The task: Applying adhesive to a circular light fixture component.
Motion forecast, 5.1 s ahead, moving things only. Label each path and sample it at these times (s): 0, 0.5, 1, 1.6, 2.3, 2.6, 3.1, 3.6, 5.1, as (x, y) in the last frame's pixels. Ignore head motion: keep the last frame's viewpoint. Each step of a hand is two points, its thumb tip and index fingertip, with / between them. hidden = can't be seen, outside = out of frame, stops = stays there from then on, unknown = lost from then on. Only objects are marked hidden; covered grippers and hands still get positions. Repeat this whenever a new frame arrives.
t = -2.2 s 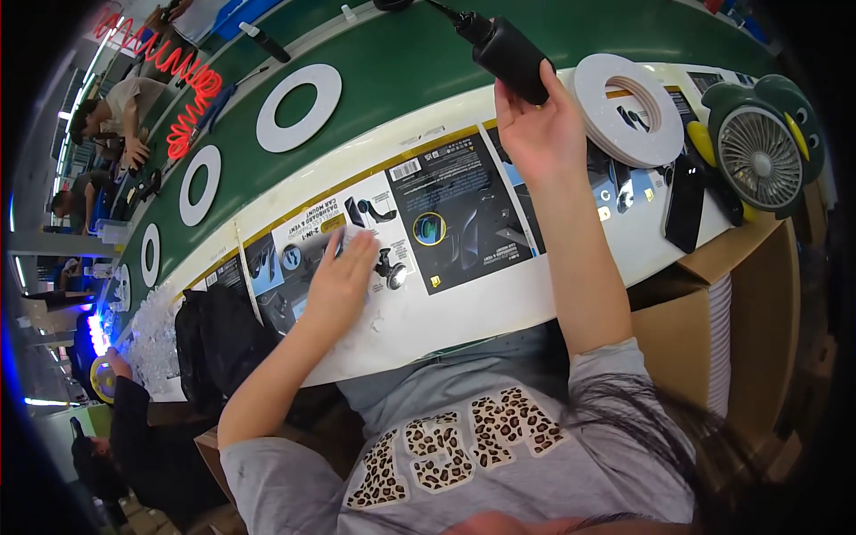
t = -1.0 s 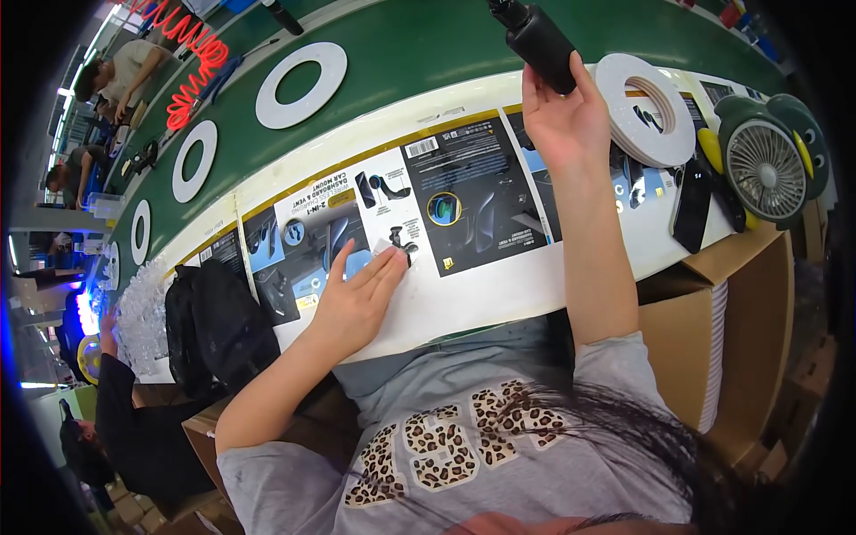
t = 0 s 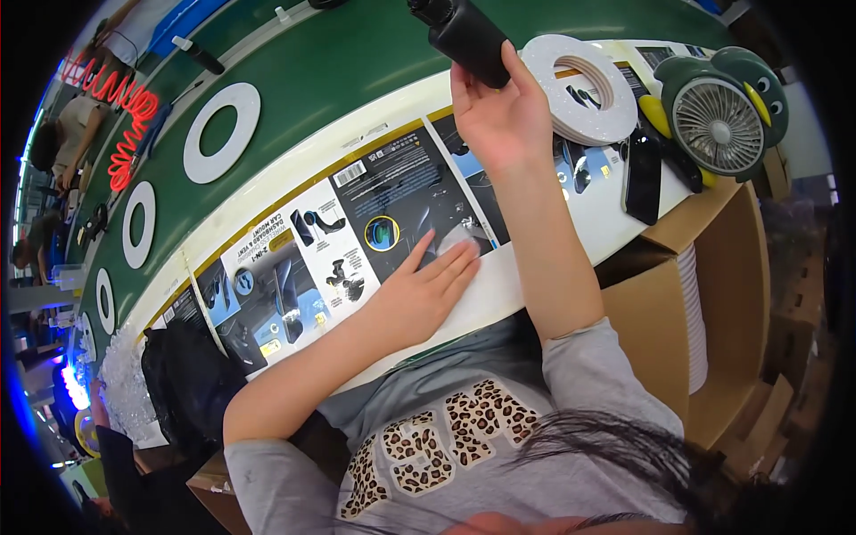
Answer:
small white wipe: (457, 242) (427, 220) (432, 157) (432, 152) (393, 177) (383, 205) (333, 184) (343, 182) (392, 227)
left hand: (443, 294)/(466, 259) (430, 264)/(442, 229) (448, 207)/(450, 165) (451, 205)/(451, 160) (407, 214)/(409, 181) (382, 225)/(388, 204) (325, 178)/(329, 175) (337, 218)/(344, 188) (380, 269)/(392, 217)

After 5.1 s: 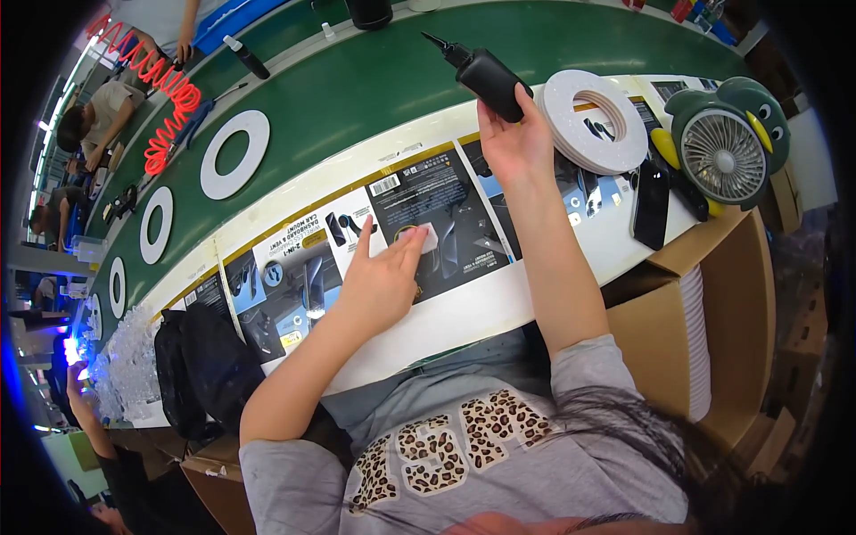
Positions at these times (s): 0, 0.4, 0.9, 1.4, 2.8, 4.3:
small white wipe: (420, 238) (413, 194) (433, 216) (456, 219) (383, 161) (394, 168)
left hand: (405, 276)/(421, 229) (395, 227)/(412, 186) (411, 248)/(433, 206) (440, 239)/(458, 208) (369, 192)/(377, 157) (382, 195)/(389, 159)

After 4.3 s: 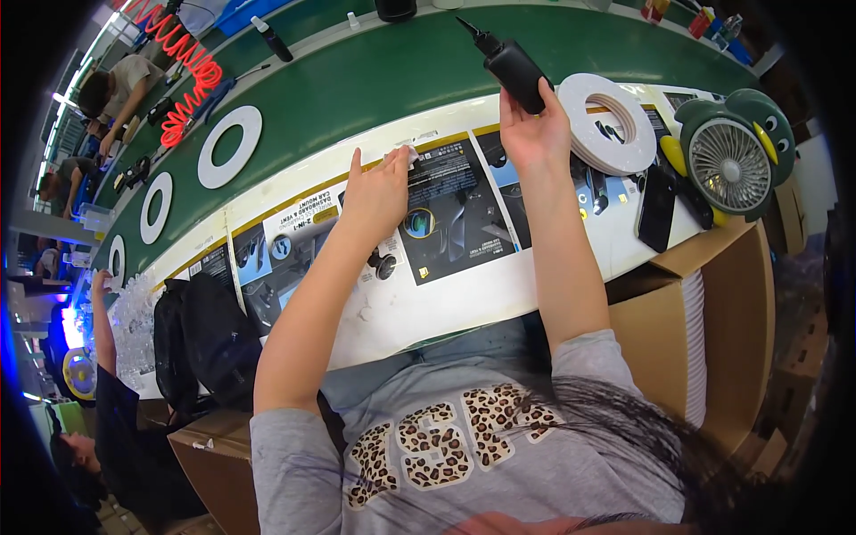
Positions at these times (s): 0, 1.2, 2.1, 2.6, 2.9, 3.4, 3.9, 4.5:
black glue bottle with nozzle: (516, 75) (516, 80) (506, 80) (502, 85) (484, 82) (461, 88) (483, 82) (503, 93)
small white wipe: (407, 155) (325, 179) hidden hidden hidden hidden hidden hidden
stack of white rings: (605, 124) (605, 124) (605, 124) (605, 124) (605, 124) (601, 125) (599, 126) (496, 26)
left hand: (393, 181)/(402, 146) (300, 185)/(314, 169) (278, 423)/(270, 419) (259, 425)/(252, 410) (335, 394)/(334, 341) (576, 176)/(596, 133) (581, 178)/(587, 154) (472, 188)/(475, 86)
right hand: (543, 82)/(530, 82) (542, 85)/(524, 86) (534, 86)/(519, 87) (527, 89)/(514, 91) (511, 85)/(498, 88) (490, 88)/(473, 97) (508, 87)/(489, 96) (513, 87)/(498, 85)

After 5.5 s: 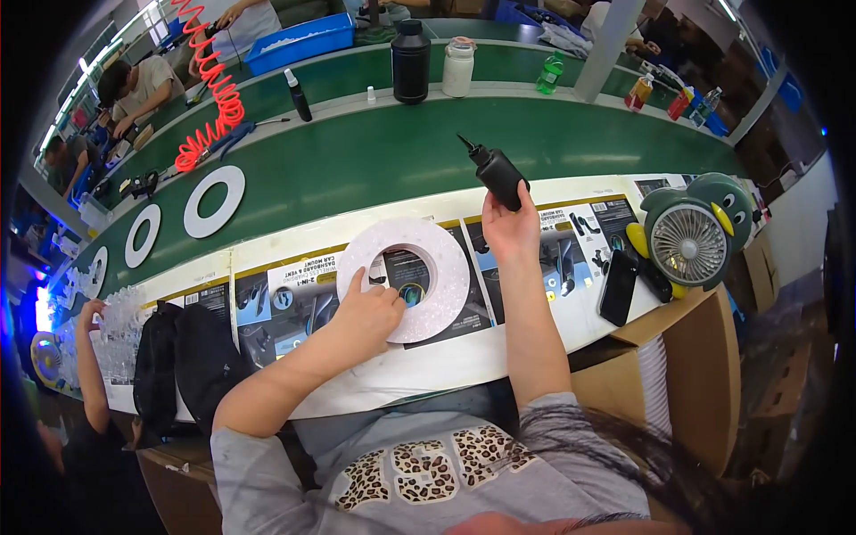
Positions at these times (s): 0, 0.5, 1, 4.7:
black glue bottle with nozzle: (500, 177) (508, 195) (492, 208) (488, 205)
left hand: (384, 344)/(391, 309) (319, 251)/(316, 234) (314, 258)/(310, 242) unknown
right hand: (524, 183)/(508, 182) (526, 179)/(516, 168) (502, 196)/(504, 178) (487, 187)/(495, 180)

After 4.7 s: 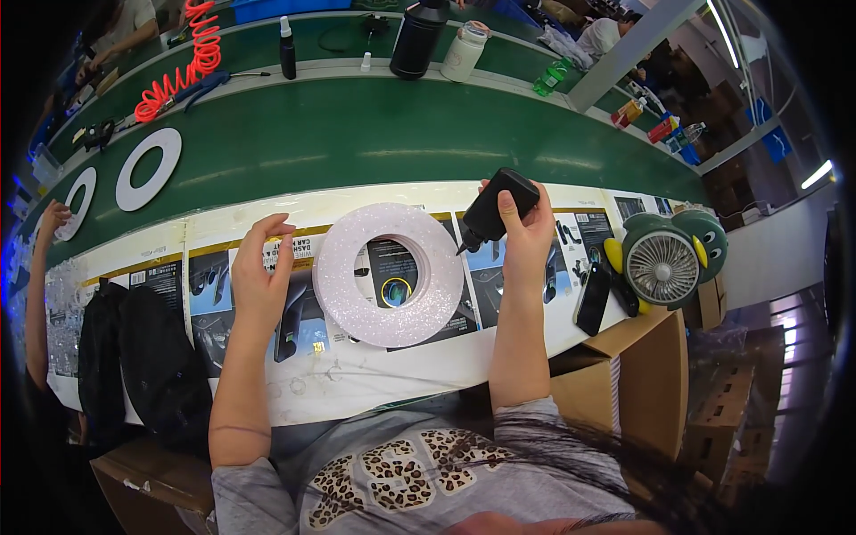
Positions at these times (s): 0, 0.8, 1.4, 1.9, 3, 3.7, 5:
black glue bottle with nozzle: (498, 206) (504, 205) (488, 246) hidden (512, 247) (525, 209) (455, 169)
right hand: (504, 188)/(507, 180) (511, 187)/(516, 178) (493, 237)/(501, 221) unknown

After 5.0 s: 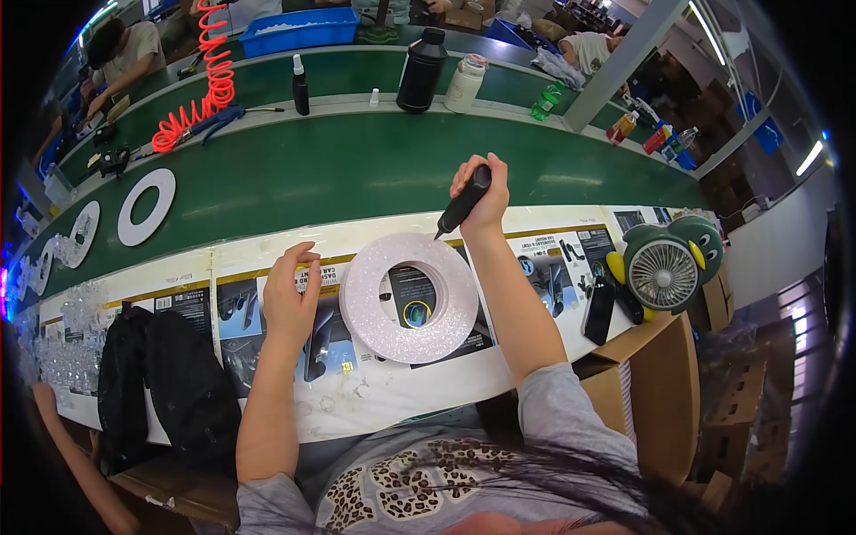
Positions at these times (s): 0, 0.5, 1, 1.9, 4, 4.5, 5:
black glue bottle with nozzle: (465, 199) (467, 196) (452, 192) (455, 192) (460, 216) (457, 210) (412, 215)
right hand: (494, 152)/(470, 181) (496, 147)/(472, 180) (478, 143)/(454, 175) (485, 146)/(459, 173) (484, 164)/(463, 197) (481, 157)/(459, 192) (430, 157)/(412, 197)

